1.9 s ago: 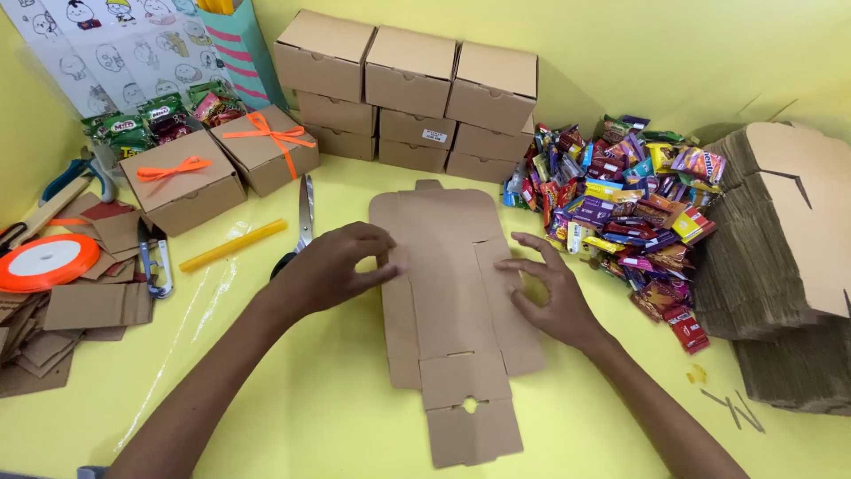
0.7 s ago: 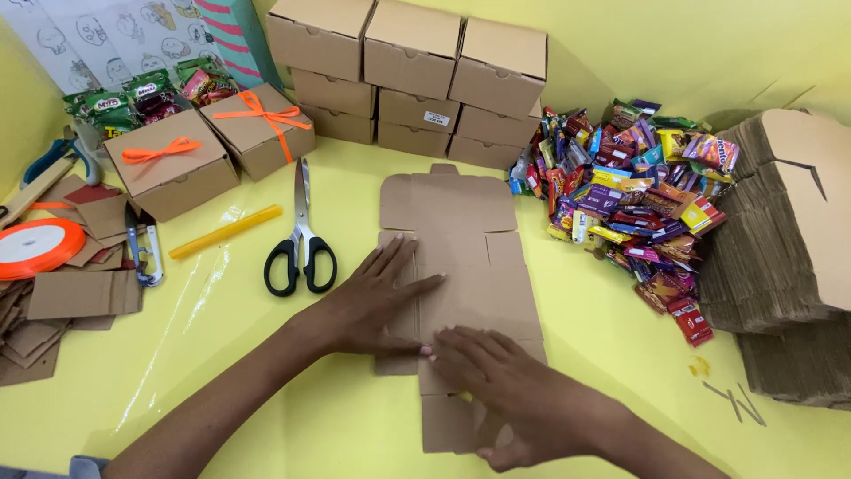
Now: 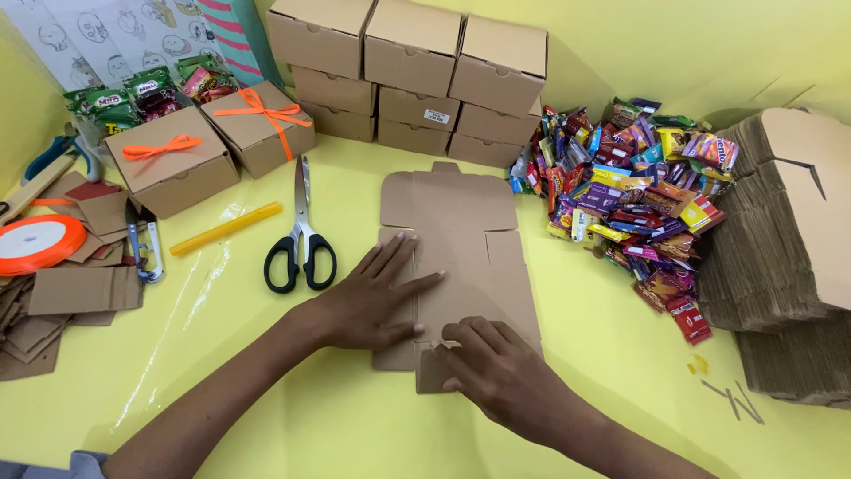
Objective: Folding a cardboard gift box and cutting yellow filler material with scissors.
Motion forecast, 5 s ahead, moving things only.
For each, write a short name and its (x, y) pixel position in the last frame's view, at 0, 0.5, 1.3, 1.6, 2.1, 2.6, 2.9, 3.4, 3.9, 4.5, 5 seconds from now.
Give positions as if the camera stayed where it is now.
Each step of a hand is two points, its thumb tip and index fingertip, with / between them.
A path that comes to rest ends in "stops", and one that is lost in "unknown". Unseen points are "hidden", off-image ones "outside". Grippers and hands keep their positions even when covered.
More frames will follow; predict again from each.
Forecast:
foldable brown cardboard gift box: (457, 285) (456, 272) (449, 264) (449, 264) (456, 267) (452, 277) (453, 288) (455, 291) (455, 298) stops
left hand: (422, 330)/(442, 273) (413, 303)/(441, 274) (426, 321)/(429, 267) (426, 325)/(429, 260) (446, 358)/(467, 314) (466, 391)/(490, 377) (469, 422)/(523, 435) (464, 347)/(489, 313) (378, 258)/(374, 227) (372, 266)/(380, 230) (434, 328)/(455, 264)
right hand: (443, 379)/(446, 357) (456, 334)/(450, 333) (443, 293)/(441, 268) (444, 295)/(443, 259) (522, 247)/(507, 256) (497, 273)/(493, 263) (497, 274)/(494, 265) (505, 268)/(497, 263) (509, 289)/(514, 259) (516, 294)/(529, 262) (531, 306)/(525, 253)

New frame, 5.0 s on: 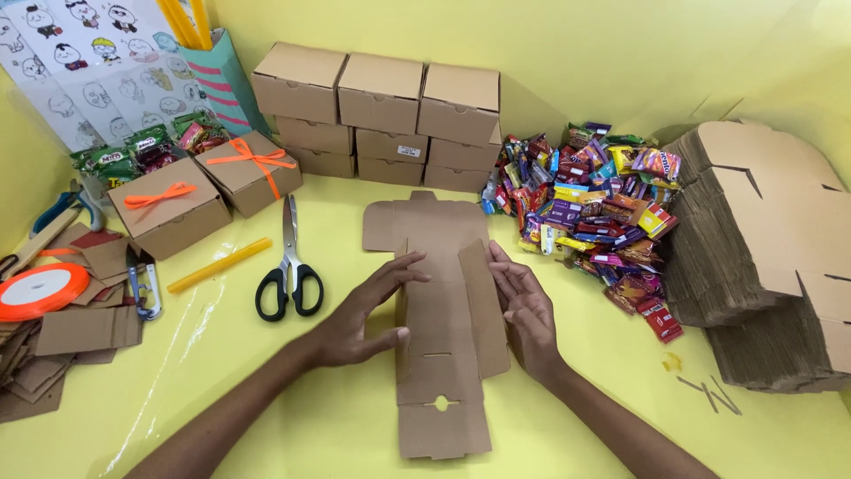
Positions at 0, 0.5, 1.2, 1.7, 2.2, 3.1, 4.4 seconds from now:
left hand: (411, 339)/(428, 280) (403, 379)/(420, 302) (404, 372)/(410, 301) (403, 369)/(408, 301) (401, 371)/(416, 302) (410, 361)/(403, 310) (420, 347)/(416, 307)
right hand: (502, 314)/(492, 266) (490, 353)/(448, 303) (488, 344)/(455, 306) (483, 347)/(457, 313) (495, 345)/(470, 310) (478, 357)/(468, 334) (463, 337)/(468, 334)

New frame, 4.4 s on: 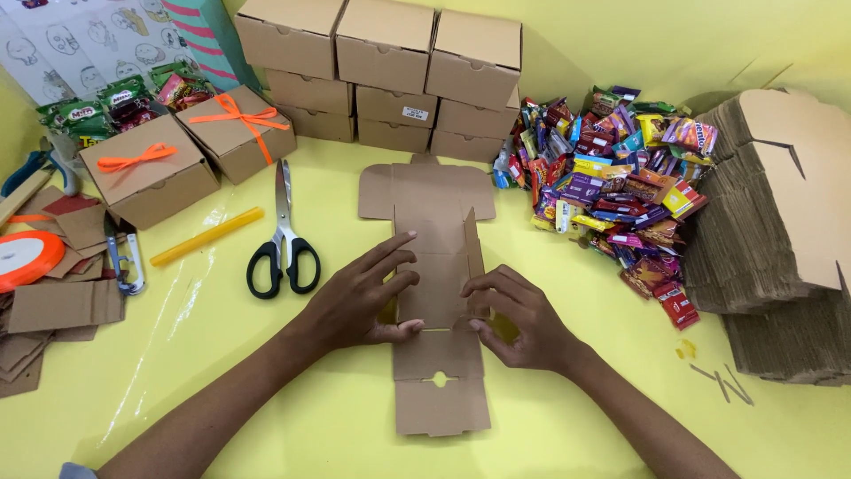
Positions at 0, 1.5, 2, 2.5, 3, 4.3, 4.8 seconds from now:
foldable brown cardboard gift box: (435, 286) (434, 286) (435, 284) (433, 267) (433, 256) stops
left hand: (421, 328)/(417, 285) (424, 319)/(411, 317) (421, 326)/(424, 320) (405, 408)/(436, 269) (414, 335)/(417, 243) (413, 333)/(412, 282) (417, 325)/(427, 276)
right hand: (468, 319)/(474, 317) (470, 376)/(472, 318) (488, 438)/(464, 315) (487, 358)/(474, 316) (482, 332)/(483, 306) (473, 321)/(471, 289) (471, 323)/(474, 296)

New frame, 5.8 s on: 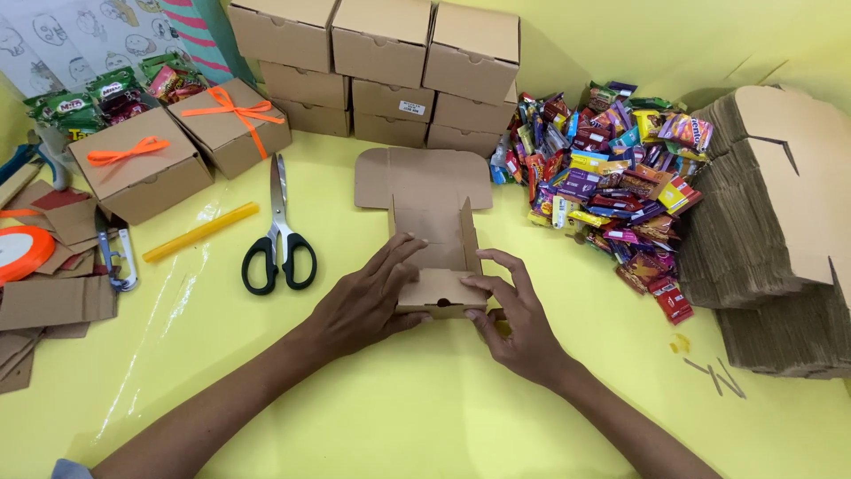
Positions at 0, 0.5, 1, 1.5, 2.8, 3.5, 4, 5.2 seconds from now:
black-handled scissors: (278, 228) (278, 228) (278, 228) (278, 228) (278, 228) (279, 234) (310, 246) (327, 277)
left hand: (427, 318)/(414, 281) (424, 318)/(419, 302) (424, 321)/(427, 309) (419, 278)/(426, 237) (390, 276)/(379, 234) (246, 230)/(229, 210) (237, 213)/(229, 197) (264, 213)/(266, 228)
right hand: (472, 308)/(465, 279) (469, 308)/(457, 304) (461, 310)/(464, 314) (473, 292)/(469, 257) (458, 308)/(482, 249) (263, 300)/(257, 263) (294, 290)/(323, 254) (288, 303)/(308, 321)

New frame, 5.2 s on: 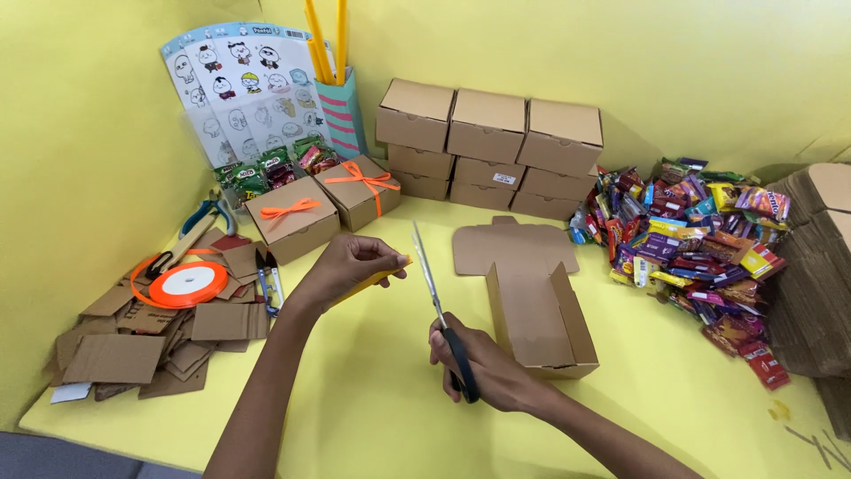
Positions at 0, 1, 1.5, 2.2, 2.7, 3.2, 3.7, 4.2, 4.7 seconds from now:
long yellow stick: (362, 282) (373, 291) (374, 291) (373, 290) (373, 292) (376, 296) (379, 296) (378, 290) (385, 294)
left hand: (409, 260)/(404, 272) (418, 279)/(414, 282) (419, 282)/(412, 282) (416, 280)/(415, 284) (415, 279)/(413, 287) (418, 285)/(414, 290) (417, 288)/(413, 291) (415, 285)/(416, 280) (425, 289)/(425, 286)
right hand: (431, 332)/(436, 351) (427, 333)/(433, 355) (422, 336)/(435, 351) (419, 341)/(436, 353) (420, 343)/(442, 353) (423, 334)/(440, 350) (419, 346)/(443, 353) (415, 367)/(446, 355) (430, 334)/(448, 358)

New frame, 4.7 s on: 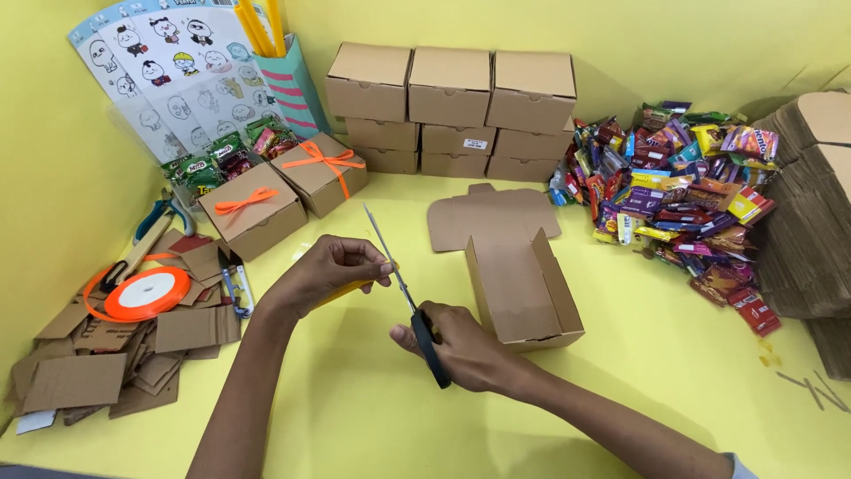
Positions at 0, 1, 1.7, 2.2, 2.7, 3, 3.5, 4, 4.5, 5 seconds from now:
long yellow stick: (347, 286) (336, 272) (345, 276) (347, 277) (348, 278) (344, 280) (349, 282) (351, 284) (352, 283) (342, 275)
left hand: (391, 275)/(391, 271) (373, 247)/(376, 257) (384, 258)/(377, 262) (386, 263)/(378, 265) (386, 258)/(378, 267) (382, 264)/(374, 272) (387, 265)/(378, 273) (390, 267)/(379, 277) (388, 270)/(380, 276) (378, 253)/(377, 259)

